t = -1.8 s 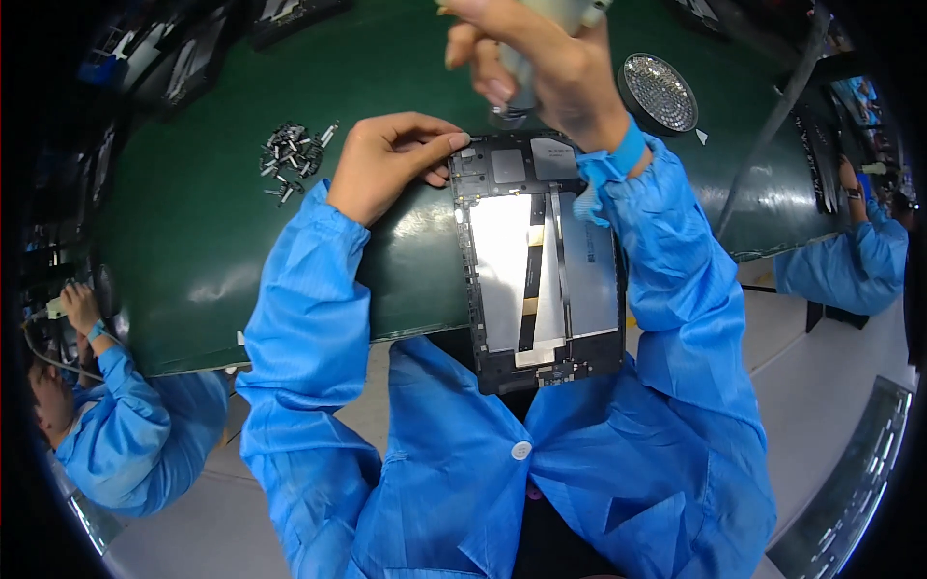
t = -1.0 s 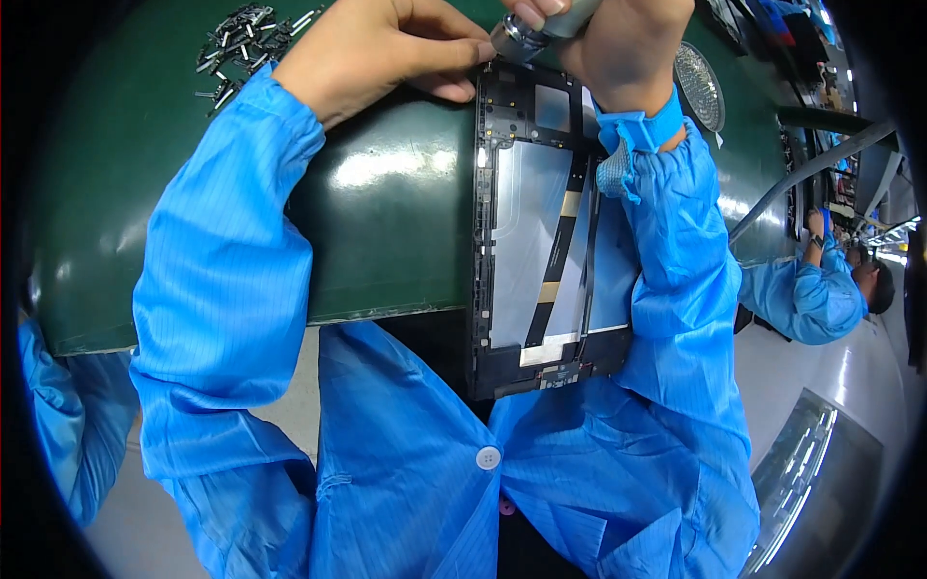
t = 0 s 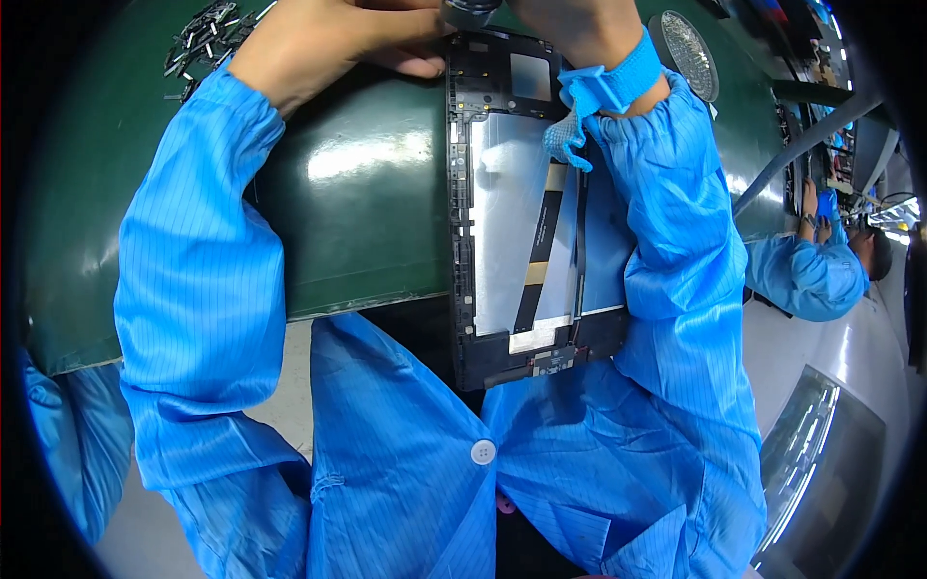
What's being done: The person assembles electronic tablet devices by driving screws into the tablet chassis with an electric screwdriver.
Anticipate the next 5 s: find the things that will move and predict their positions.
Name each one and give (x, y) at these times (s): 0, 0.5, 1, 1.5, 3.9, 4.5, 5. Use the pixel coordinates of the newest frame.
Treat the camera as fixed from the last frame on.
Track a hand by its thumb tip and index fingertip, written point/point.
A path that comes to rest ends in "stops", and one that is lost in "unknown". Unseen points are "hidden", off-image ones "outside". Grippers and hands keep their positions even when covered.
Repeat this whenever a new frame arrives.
electric screwdriver: (475, 9) outside outside (802, 78) (786, 73) (774, 73) (767, 79)
open black tablet chassis: (536, 214) (532, 207) (515, 172) outside hidden hidden hidden
open black tablet chassis: hidden hidden hidden hidden (438, 105) (496, 135) (508, 134)
left hand: (421, 24)/(426, 28) (433, 26)/(437, 24) (526, 330)/(533, 264) outside (378, 75)/(355, 90) outside outside

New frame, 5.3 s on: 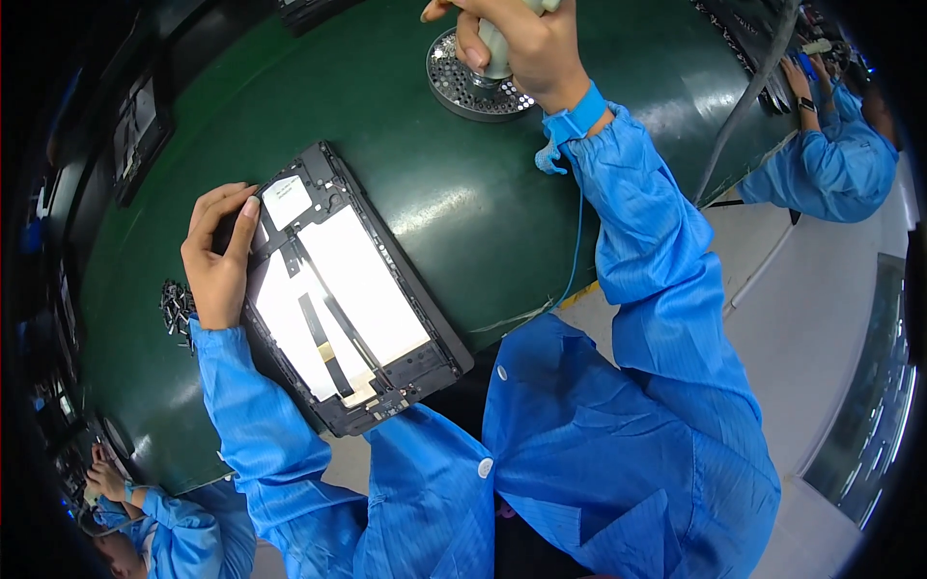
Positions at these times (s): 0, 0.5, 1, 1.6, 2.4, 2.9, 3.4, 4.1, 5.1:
electric screwdriver: (507, 26) (544, 5) outside outside outside (279, 27) (307, 32) (293, 45) (256, 195)
open black tablet chassis: (345, 289) (347, 286) (350, 283) (317, 340) (317, 340) (317, 340) (317, 340) (317, 340) (387, 362)
small metal bracket: hidden hidden hidden hidden (216, 357) (220, 217) (233, 222) (244, 202) hidden
left hand: (250, 205)/(249, 193) (233, 289)/(192, 261) (428, 394)/(350, 368) (217, 324)/(198, 335) (213, 359)/(204, 360) (210, 222)/(206, 213) (231, 237)/(228, 220) (234, 223)/(235, 202) (329, 227)/(334, 203)
right hand: outside/(443, 6) outside outside outside/(268, 1) (287, 30)/(241, 43) (206, 103)/(187, 108) (238, 88)/(209, 105) (219, 112)/(212, 111) (171, 184)/(199, 198)

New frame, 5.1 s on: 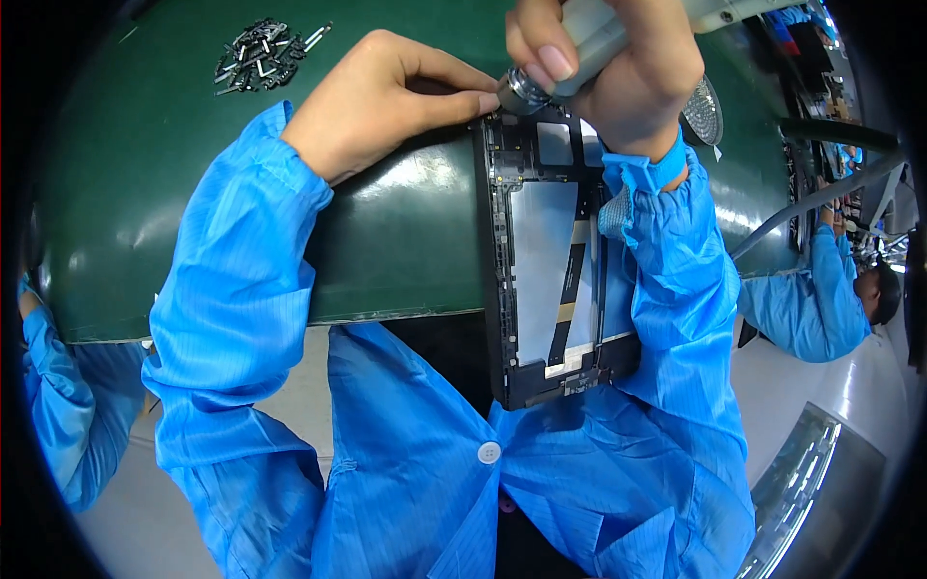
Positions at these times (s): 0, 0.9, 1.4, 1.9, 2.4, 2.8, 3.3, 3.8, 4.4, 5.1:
electric screwdriver: (601, 32) (509, 77) (534, 72) (522, 41) outside outside outside outside outside outside
open black tablet chassis: (558, 258) (541, 263) (563, 260) (548, 277) (528, 260) (517, 264) (539, 269) stops
left hand: (488, 108)/(490, 92) (454, 100)/(459, 91) (462, 97)/(460, 91) (434, 106)/(439, 92) (399, 84)/(406, 66) (385, 76)/(395, 59) (413, 94)/(405, 72) (418, 92)/(403, 76) (424, 91)/(431, 76) (432, 85)/(442, 69)

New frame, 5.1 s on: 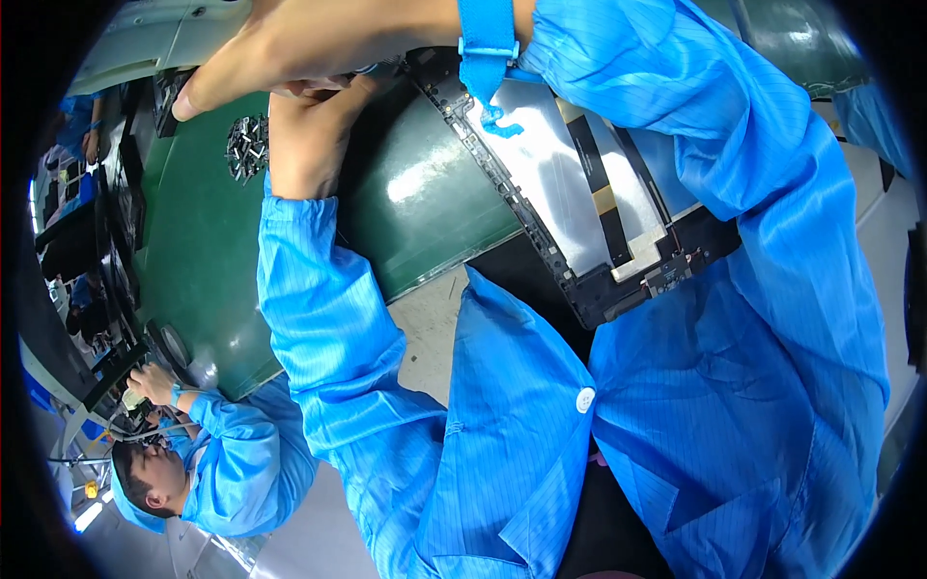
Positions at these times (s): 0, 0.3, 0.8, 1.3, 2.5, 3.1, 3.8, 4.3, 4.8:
electric screwdriver: (167, 36) (154, 59) (318, 3) hidden hidden hidden hidden hidden hidden
open black tablet chassis: (577, 166) (575, 171) (582, 162) outside outside stops
open black tablet chassis: hidden hidden (155, 88) (155, 88) (150, 118) (439, 95) (519, 80) (535, 64) (531, 71)
left hand: (375, 75)/(372, 59) (374, 79)/(372, 64) (401, 133)/(371, 101) (454, 120)/(383, 69) (126, 173)/(124, 169) (388, 175)/(371, 164) (375, 12)/(354, 6) (405, 3)/(402, 1) (311, 18)/(311, 16)
right hand: (200, 78)/(219, 70) (195, 103)/(222, 83) (173, 36)/(227, 40) unknown

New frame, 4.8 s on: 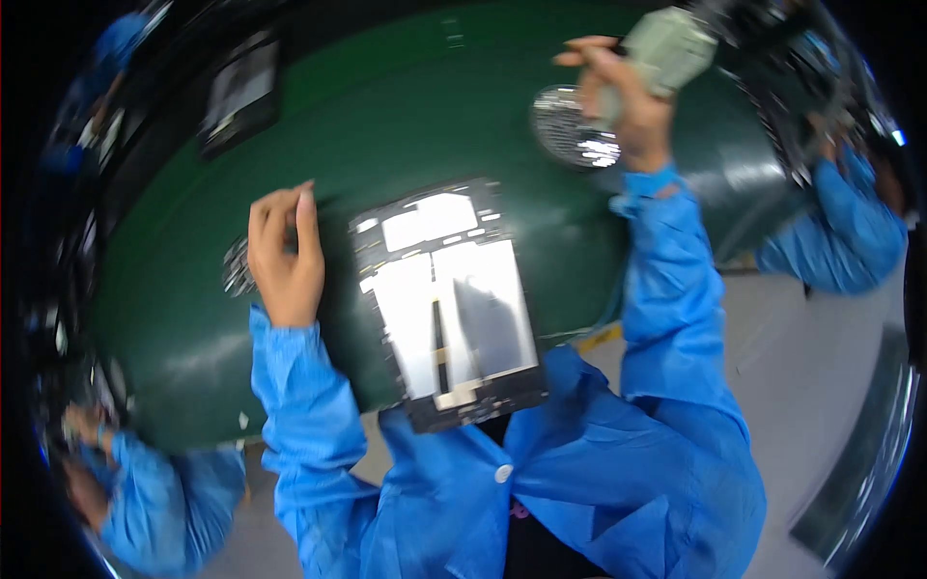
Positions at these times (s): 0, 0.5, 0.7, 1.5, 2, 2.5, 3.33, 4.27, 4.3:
electric screwdriver: (659, 61) (641, 68) (649, 74) (642, 79) (641, 81) (574, 88) (569, 109) (370, 191) (368, 194)
open black tablet chassis: (449, 301) (449, 301) (449, 301) (449, 301) (449, 301) (449, 301) (449, 301) (473, 331) (473, 331)
small metal bracket: hidden hidden (236, 242) (277, 228) (375, 189) (377, 197) (384, 190) hidden hidden
left hand: (307, 197)/(306, 187) (229, 254)/(223, 250) (239, 256)/(230, 256) (268, 229)/(266, 207) (361, 205)/(365, 187) (362, 210)/(367, 192) (367, 200)/(369, 184) (378, 229)/(383, 213) (379, 227)/(385, 212)
right hand: (609, 53)/(580, 49) (590, 52)/(561, 46) (591, 58)/(560, 50) (572, 74)/(546, 64) (578, 78)/(541, 63) (507, 91)/(470, 79) (489, 114)/(449, 96) (291, 187)/(279, 177) (291, 186)/(279, 178)

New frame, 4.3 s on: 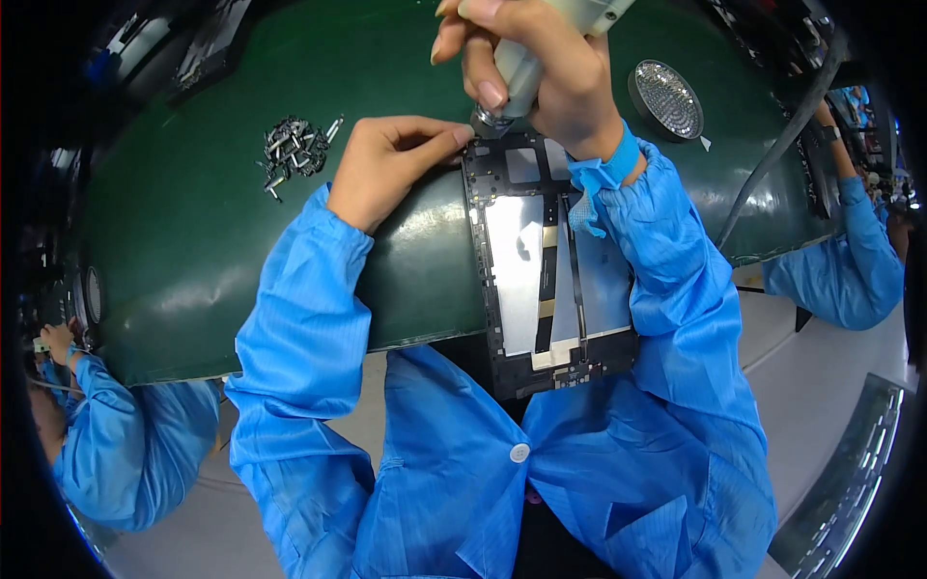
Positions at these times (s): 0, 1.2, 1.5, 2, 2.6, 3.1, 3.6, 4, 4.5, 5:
electric screwdriver: (545, 41) (474, 114) (465, 119) (457, 118) (457, 41) (440, 3) (745, 50) (714, 46) (730, 60) (699, 68)
open black tablet chassis: (547, 265) (540, 261) (542, 265) (541, 267) (546, 273) (544, 264) (474, 11) outside outside outside
left hand: (458, 141)/(460, 135) (448, 137)/(454, 125) (442, 138)/(451, 126) (444, 141)/(450, 128) (438, 141)/(440, 131) (536, 382)/(527, 326) (433, 85)/(417, 44) (394, 0)/outside (655, 147)/(641, 45) (609, 191)/(589, 66)
right hand: (473, 3)/(441, 6) (450, 3)/(421, 30) (419, 19)/(401, 35) (375, 36)/(395, 66) (382, 46)/(398, 74) (378, 45)/(373, 43) (710, 35)/(703, 10) (681, 27)/(673, 21) (694, 41)/(680, 33) (659, 49)/(643, 46)

